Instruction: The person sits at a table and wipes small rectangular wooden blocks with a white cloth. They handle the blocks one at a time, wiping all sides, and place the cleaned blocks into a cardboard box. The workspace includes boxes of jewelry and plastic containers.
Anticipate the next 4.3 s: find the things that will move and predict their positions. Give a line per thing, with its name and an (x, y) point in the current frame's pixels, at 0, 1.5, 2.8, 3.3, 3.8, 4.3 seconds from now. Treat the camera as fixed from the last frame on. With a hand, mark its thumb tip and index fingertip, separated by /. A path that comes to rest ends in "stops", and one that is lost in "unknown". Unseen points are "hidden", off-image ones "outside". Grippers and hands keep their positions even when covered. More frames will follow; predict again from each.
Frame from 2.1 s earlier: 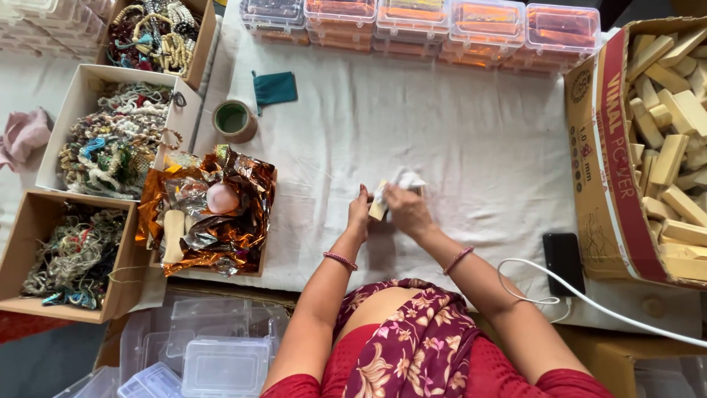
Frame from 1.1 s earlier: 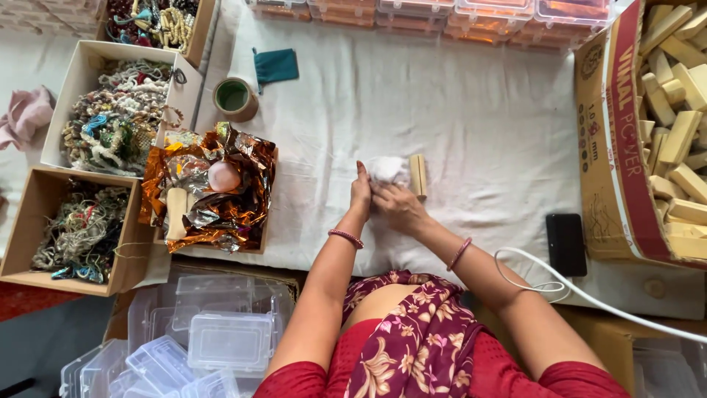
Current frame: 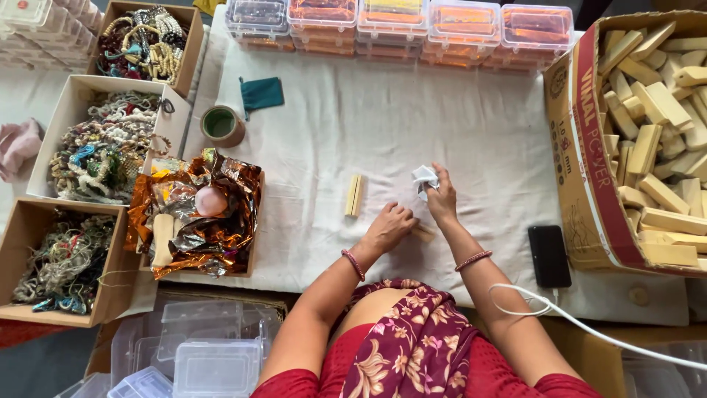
white cloth: (424, 179) (390, 195) (378, 204) (399, 189) (383, 184) (390, 173)
small wooden block: (421, 231) hidden (387, 187) (383, 184) (368, 182) (391, 222)
left hand: (408, 235)/(417, 219) (377, 197)/(385, 198) (363, 186)/(385, 195) (372, 192)/(383, 198) (378, 179)/(373, 178) (382, 183)/(383, 172)
right hand: (426, 183)/(433, 162) (385, 211)/(381, 200) (385, 213)/(377, 197) (385, 210)/(383, 193) (391, 190)/(391, 189) (389, 190)/(388, 185)

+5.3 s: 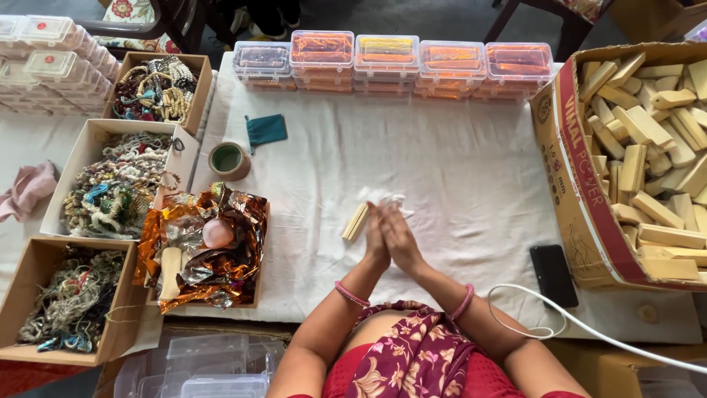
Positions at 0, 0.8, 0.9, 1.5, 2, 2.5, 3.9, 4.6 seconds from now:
white cloth: (387, 202) (388, 209) (391, 204) (396, 195) (399, 208) (386, 197) (401, 195) (386, 260)
small wooden block: (356, 221) (356, 221) (356, 221) (356, 221) (356, 221) hidden hidden (385, 240)
left hand: (367, 204)/(378, 194) (364, 204)/(373, 193) (367, 204)/(376, 192) (370, 199)/(383, 191) (399, 210)/(389, 191) (376, 211)/(369, 197) (383, 208)/(393, 200) (372, 203)/(377, 202)
right hand: (383, 222)/(384, 202) (381, 226)/(378, 214) (380, 224)/(379, 212) (378, 213)/(383, 194) (398, 213)/(393, 207) (383, 219)/(382, 205) (393, 200)/(392, 188) (389, 221)/(376, 234)

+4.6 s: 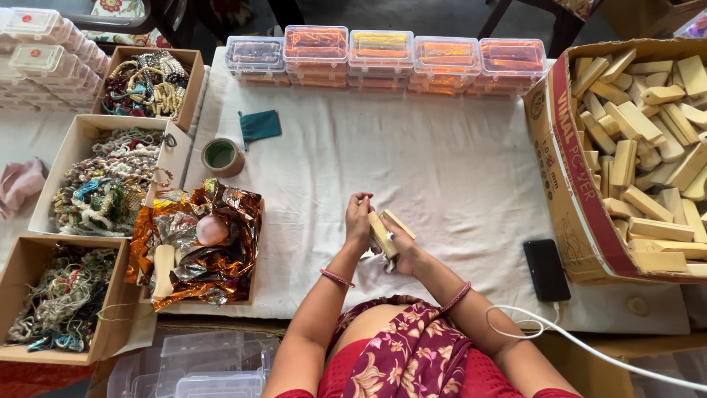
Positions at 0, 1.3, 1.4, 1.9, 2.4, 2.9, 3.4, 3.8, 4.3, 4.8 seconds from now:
white cloth: (382, 254) (393, 202) (414, 197) (398, 213) (396, 211) (381, 219) (396, 211) (408, 209) (386, 227) (395, 214)
small wooden block: (381, 234) (386, 213) (386, 211) (378, 211) (377, 219) (376, 227) (376, 234) (377, 230) (383, 220) (374, 235)
small wooden block: (398, 226) (394, 221) (393, 220) (385, 232) (414, 203) stops
left hand: (368, 198)/(373, 197) (389, 214)/(394, 214) (388, 214)/(387, 209) (384, 214)/(380, 210) (371, 215)/(384, 214) (349, 210)/(380, 216) stops
right hand: (385, 215)/(372, 228) (398, 200)/(394, 194) (403, 203)/(400, 194) (396, 210)/(395, 200) (370, 241)/(372, 214) (375, 238)/(370, 226) (385, 235)/(376, 222) (391, 230)/(384, 215) (387, 242)/(380, 229) (384, 237)/(378, 228)

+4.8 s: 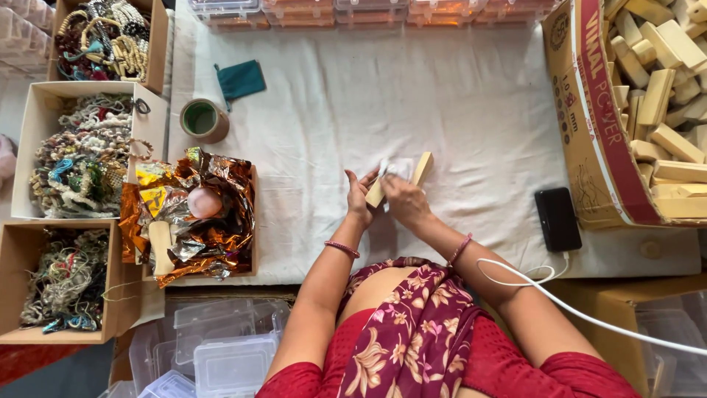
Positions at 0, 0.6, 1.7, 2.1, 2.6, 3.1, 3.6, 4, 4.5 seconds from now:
white cloth: (398, 170) (432, 169) (409, 169) (393, 168) (408, 143) (398, 164) (403, 158) (394, 170) (399, 168)
small wooden block: (377, 190) (386, 185) (361, 176) stops
small wooden block: (421, 169) (421, 169) (382, 167) (371, 166) (383, 193) (392, 196) (398, 191) hidden hidden
left hand: (345, 171)/(382, 169) (376, 164)/(380, 157) (388, 179)/(388, 166) (366, 157)/(382, 157) (375, 165)/(394, 173) (396, 181)/(398, 181) (396, 167)/(404, 167) (392, 161)/(409, 163) (388, 168)/(402, 167)
right hand: (387, 196)/(380, 186) (415, 173)/(426, 148) (394, 193)/(400, 165) (375, 196)/(379, 173) (385, 166)/(391, 153) (394, 171)/(394, 160) (404, 161)/(403, 154) (390, 189)/(392, 166) (393, 186)/(395, 170)

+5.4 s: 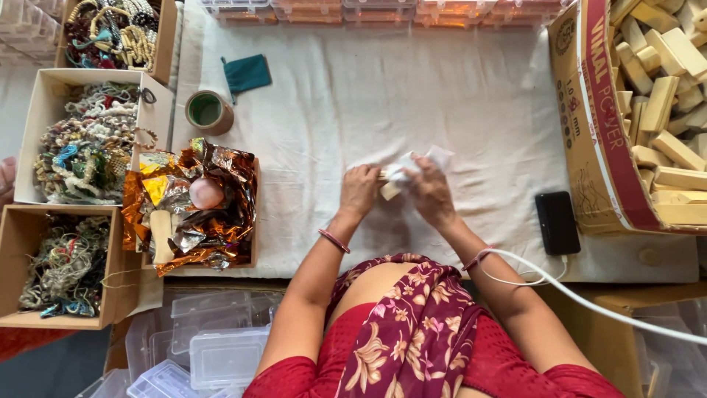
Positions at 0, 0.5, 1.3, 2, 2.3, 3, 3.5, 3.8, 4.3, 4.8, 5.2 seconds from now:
white cloth: (418, 166) (409, 161) (398, 169) (381, 169) (429, 162) (419, 152) (414, 168) (427, 168) (444, 211) (401, 224) (406, 180)
small wooden block: (379, 175) (378, 161) (377, 136) (377, 136) (377, 136) (393, 151) (412, 148) (396, 161) (373, 179) (370, 185) (376, 176)
small wooden block: (390, 190) (386, 183) (378, 172) (390, 177) (395, 179) (401, 192) (401, 192) (401, 192) (401, 192) (380, 184) (385, 176)
left hand: (378, 182)/(380, 167) (397, 178)/(406, 174) (386, 174)/(376, 161) (375, 157)/(388, 158) (393, 161)/(394, 157) (392, 153)/(389, 143) (394, 159)/(413, 161) (405, 176)/(417, 171) (370, 176)/(380, 172) (366, 178)/(380, 175) (374, 183)/(392, 174)
right hand: (408, 183)/(407, 171) (400, 167)/(405, 149) (388, 187)/(396, 178) (387, 186)/(375, 176) (441, 167)/(436, 168) (414, 168)/(408, 155) (389, 194)/(389, 166) (389, 190)/(389, 176) (438, 174)/(438, 158) (390, 196)/(391, 182) (370, 201)/(379, 168)

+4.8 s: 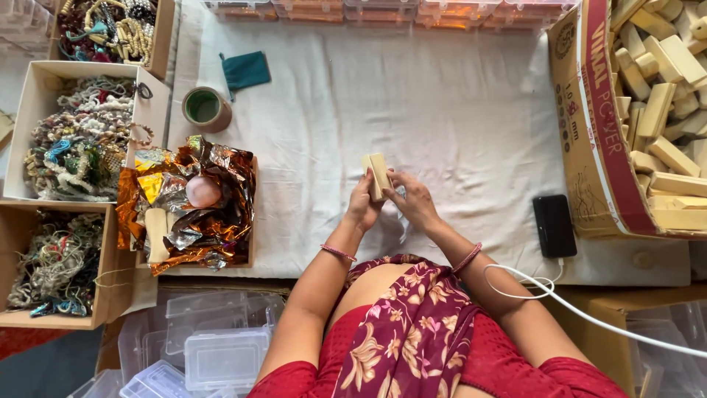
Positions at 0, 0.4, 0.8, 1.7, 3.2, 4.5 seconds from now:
white cloth: (400, 216) (407, 170) (388, 199) (381, 173) (402, 152) (409, 154)
small wooden block: (370, 175) (376, 166) (381, 157) hidden (367, 186) (384, 173)
small wooden block: (380, 174) (385, 166) (390, 159) hidden (374, 181) (391, 178)
left hand: (365, 168)/(380, 166) (374, 173)/(392, 165) (384, 158)/(379, 140) (372, 195)/(358, 158) (375, 199)/(356, 162) (379, 175)/(377, 162)
right hand: (389, 187)/(390, 172) (370, 191)/(379, 157) (390, 181)/(387, 174) (389, 188)/(374, 172) (377, 181)/(383, 154) (412, 164)/(408, 144)

